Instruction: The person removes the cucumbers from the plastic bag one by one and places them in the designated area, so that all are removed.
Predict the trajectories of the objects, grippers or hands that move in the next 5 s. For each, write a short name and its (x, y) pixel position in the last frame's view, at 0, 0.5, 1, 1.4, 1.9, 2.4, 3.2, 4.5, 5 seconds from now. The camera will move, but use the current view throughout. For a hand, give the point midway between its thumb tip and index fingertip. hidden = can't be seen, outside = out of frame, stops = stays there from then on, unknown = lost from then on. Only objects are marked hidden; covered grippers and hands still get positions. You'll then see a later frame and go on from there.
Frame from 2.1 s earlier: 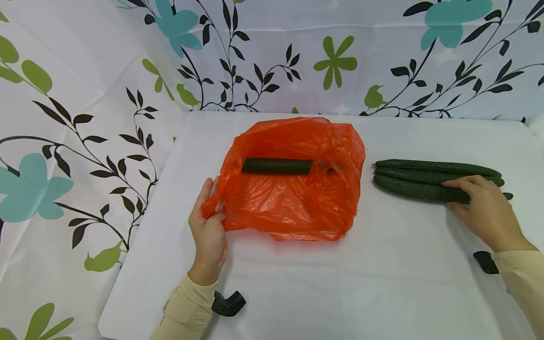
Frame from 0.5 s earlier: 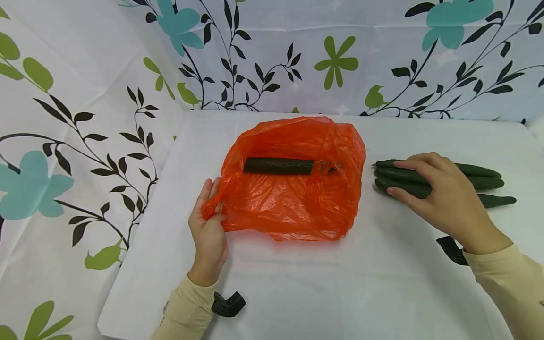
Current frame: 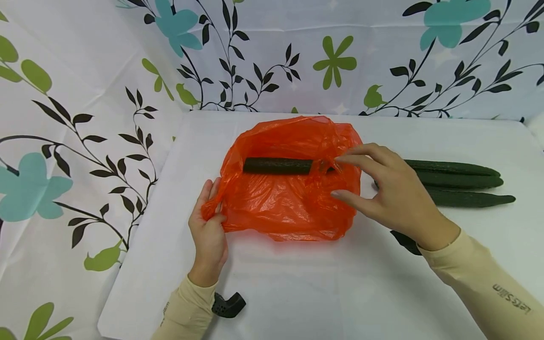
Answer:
dark green cucumber: (288, 166) (288, 166) (288, 166) (288, 166) (288, 166) (287, 166) (287, 170) (276, 191) (270, 196)
right hand: (332, 180) (288, 174) (272, 164) (272, 155) (279, 158) (281, 165) (285, 170) (288, 189) (283, 193)

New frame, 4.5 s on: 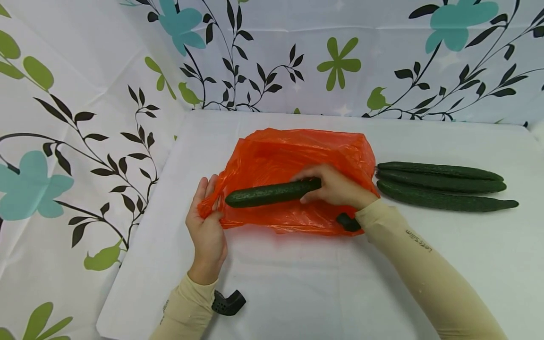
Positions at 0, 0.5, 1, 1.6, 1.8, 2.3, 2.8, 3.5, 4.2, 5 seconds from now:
dark green cucumber: (279, 193) (273, 197) (299, 149) (397, 84) (424, 89) (474, 118) (442, 173) (434, 211) (438, 213) (437, 215)
right hand: (290, 191) (286, 195) (294, 181) (349, 140) (375, 134) (423, 155) (440, 187) (442, 216) (448, 218) (451, 221)

